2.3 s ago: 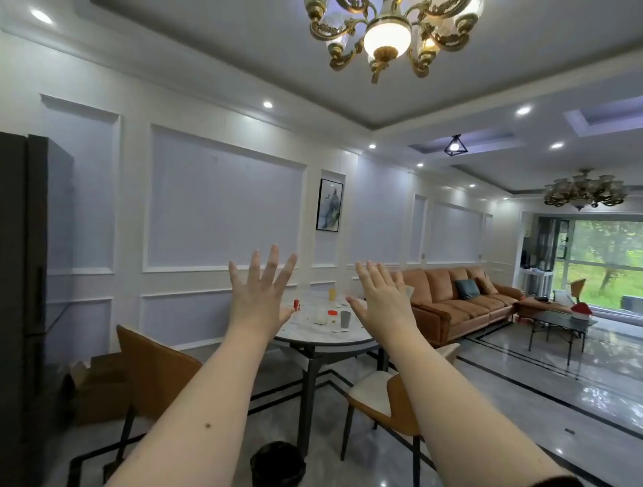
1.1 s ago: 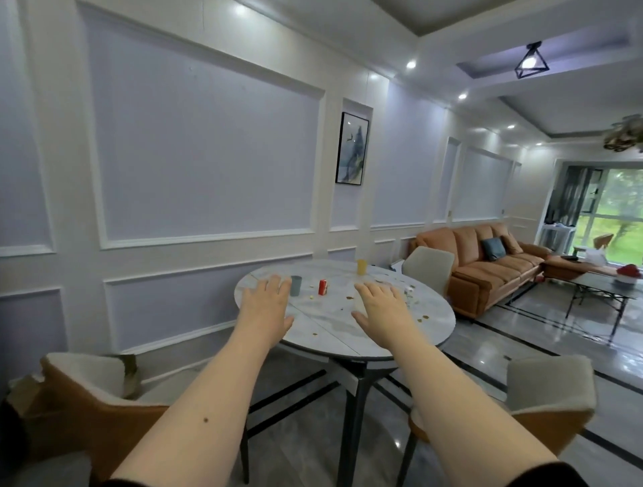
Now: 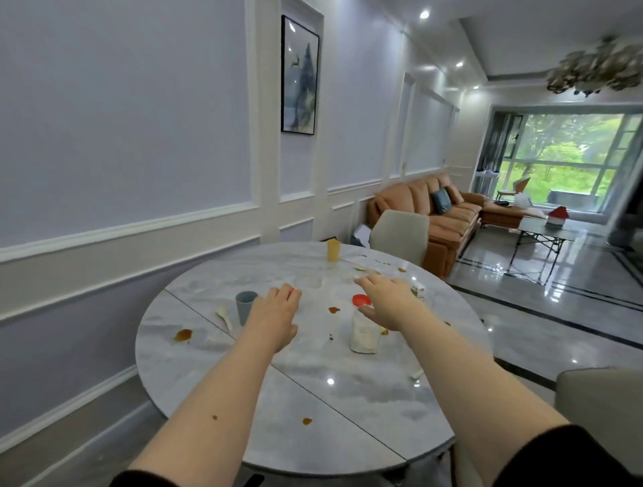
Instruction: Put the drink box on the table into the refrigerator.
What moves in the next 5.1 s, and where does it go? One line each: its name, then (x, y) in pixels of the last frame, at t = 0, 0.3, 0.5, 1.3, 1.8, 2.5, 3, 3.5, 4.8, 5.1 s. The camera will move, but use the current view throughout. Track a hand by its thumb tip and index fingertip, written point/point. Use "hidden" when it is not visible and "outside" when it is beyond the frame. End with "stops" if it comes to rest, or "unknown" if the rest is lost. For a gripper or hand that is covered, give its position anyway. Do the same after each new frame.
green and white drink carton: (418, 290) (418, 290) (418, 290) (418, 290) (411, 290) (337, 269) (276, 289) (278, 292) (0, 307) hidden
red drink carton: (292, 300) (292, 300) (292, 300) (292, 300) (292, 300) (292, 300) (293, 300) (294, 300) (73, 299) outside
left hand: (298, 320)/(299, 285) (306, 283)/(309, 263) (334, 279)/(334, 264) (387, 303)/(379, 298) (404, 295)/(396, 277) (339, 279)/(331, 274) (284, 297)/(274, 293) (285, 298)/(275, 296) (48, 314)/(0, 318) unknown
right hand: (357, 305)/(354, 275) (348, 278)/(348, 257) (371, 274)/(372, 257) (410, 289)/(413, 278) (416, 289)/(413, 278) (337, 261)/(339, 253) (294, 297)/(296, 283) (292, 294)/(293, 285) (68, 298)/(61, 267) outside

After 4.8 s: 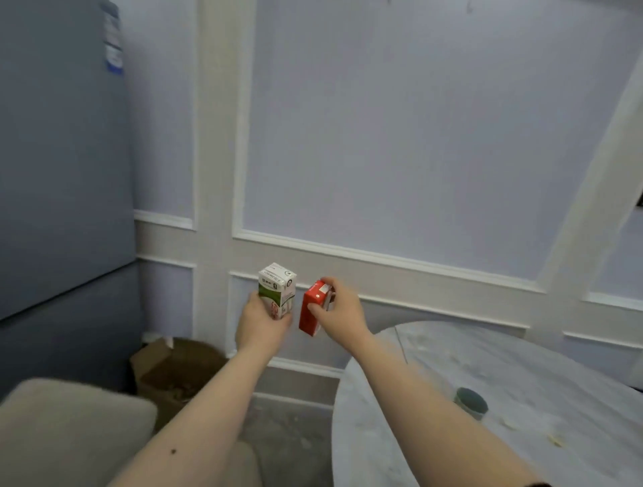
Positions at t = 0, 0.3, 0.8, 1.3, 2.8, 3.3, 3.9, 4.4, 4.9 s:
green and white drink carton: (276, 290) outside outside outside outside outside outside outside outside
red drink carton: (315, 306) (81, 295) outside outside outside outside outside outside outside
dark gray refrigerator door: hidden outside outside outside outside outside outside outside (7, 148)
left hand: (294, 311)/(273, 298) (18, 315)/outside outside outside outside outside outside outside outside
right hand: (310, 306)/(320, 279) (60, 293)/(94, 258) outside outside outside outside outside outside outside

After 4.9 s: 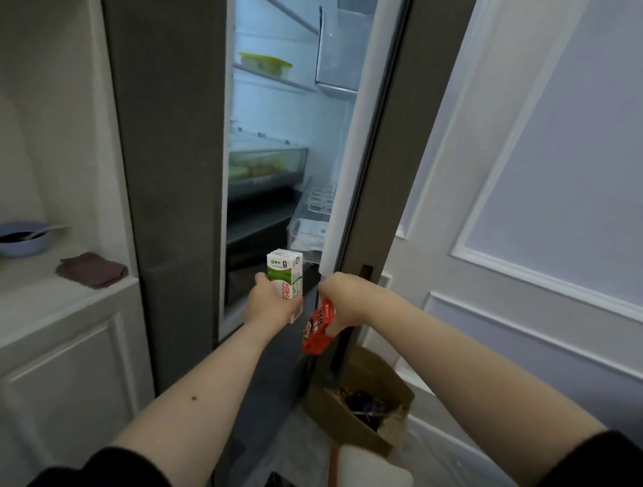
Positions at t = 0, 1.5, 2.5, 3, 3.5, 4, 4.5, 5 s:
green and white drink carton: (285, 282) (376, 201) (388, 209) (385, 203) stops
red drink carton: (320, 327) (387, 211) (397, 214) (393, 217) (393, 217) (393, 217) (393, 217) hidden
dark gray refrigerator door: (387, 171) (424, 142) (424, 142) (424, 142) (425, 140) (413, 135) (366, 130) (324, 103)
left hand: (300, 296)/(274, 283) (381, 214)/(372, 201) (376, 220)/(378, 209) (387, 196)/(382, 185) (443, 244)/(428, 246) (413, 247)/(402, 248) (346, 222)/(347, 228) (292, 173)/(286, 144)
right hand: (324, 333)/(321, 301) (388, 208)/(396, 197) (400, 212)/(412, 200) (436, 194)/(434, 188) (473, 213)/(473, 205) (449, 222)/(451, 210) (378, 225)/(381, 207) (331, 198)/(340, 157)

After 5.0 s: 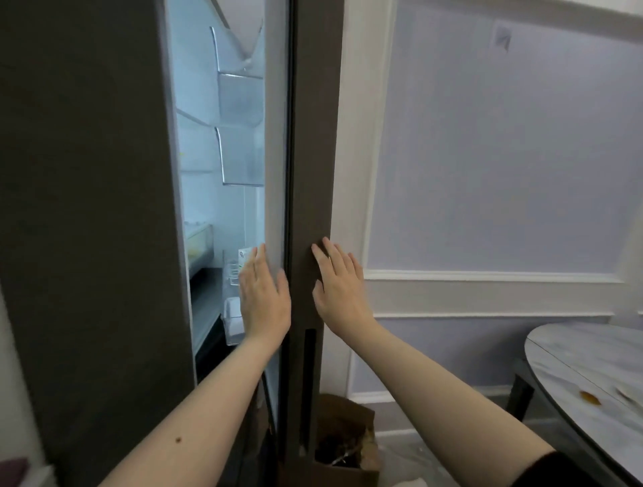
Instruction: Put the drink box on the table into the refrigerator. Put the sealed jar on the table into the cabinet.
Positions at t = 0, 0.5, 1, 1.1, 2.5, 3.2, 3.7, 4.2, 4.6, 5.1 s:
dark gray refrigerator door: (296, 206) (236, 191) (204, 191) (203, 191) hidden hidden hidden hidden hidden hidden
left hand: (279, 268)/(261, 243) (223, 273)/(189, 242) (210, 278)/(177, 246) (214, 278)/(178, 247) outside outside outside outside outside outside
right hand: (321, 279)/(317, 244) (258, 277)/(260, 237) (248, 253)/(241, 228) (244, 257)/(238, 233) outside outside outside outside outside outside

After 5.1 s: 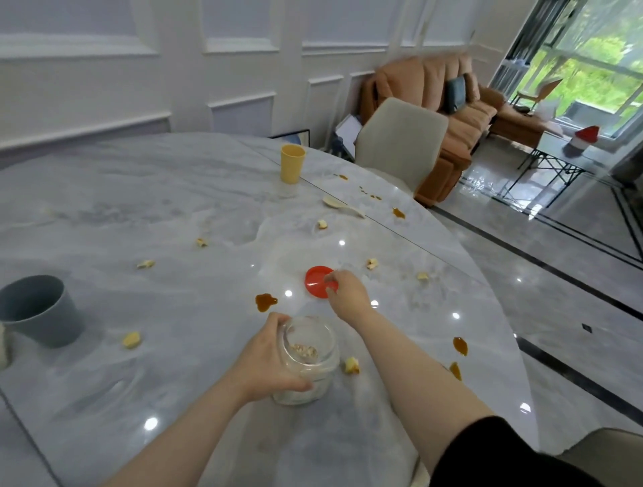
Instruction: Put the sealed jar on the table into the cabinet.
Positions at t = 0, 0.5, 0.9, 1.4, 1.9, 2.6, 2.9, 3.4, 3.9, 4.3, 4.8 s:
clear plastic jar: (304, 359) (307, 338) (306, 334) (251, 411) outside hidden hidden hidden hidden hidden hidden
red jar lid: (320, 281) (320, 284) (325, 266) (302, 304) outside hidden hidden hidden hidden hidden hidden
left hand: (314, 383)/(297, 324) (317, 357)/(296, 307) (319, 355)/(290, 301) (262, 474)/(230, 372) unknown
right hand: (330, 286)/(326, 278) (327, 288)/(323, 286) (349, 247)/(340, 255) (277, 294)/(301, 274) unknown

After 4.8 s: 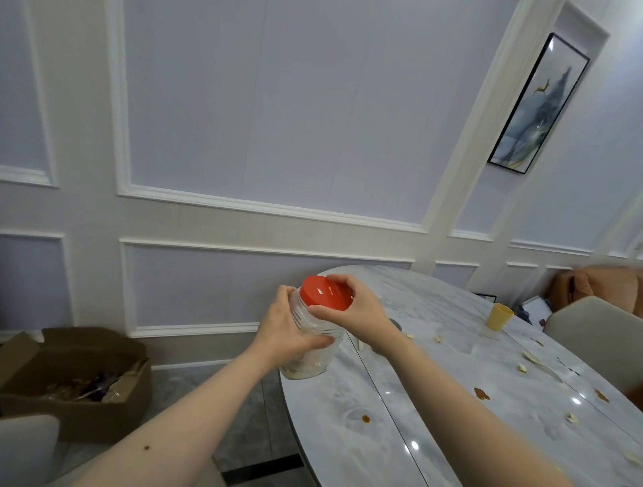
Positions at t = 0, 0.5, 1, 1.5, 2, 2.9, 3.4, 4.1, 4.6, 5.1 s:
clear plastic jar: (310, 334) (311, 339) (311, 337) (305, 326) (196, 295) hidden hidden hidden hidden hidden
red jar lid: (325, 293) (324, 296) (323, 294) (315, 284) (198, 248) hidden hidden hidden hidden hidden
left hand: (335, 339)/(305, 297) (337, 344)/(306, 301) (335, 341)/(304, 298) (332, 326)/(298, 288) (226, 286)/(171, 249) unknown
right hand: (310, 307)/(328, 275) (304, 310)/(326, 276) (307, 308)/(323, 279) (292, 286)/(321, 268) (187, 242)/(214, 219) unknown

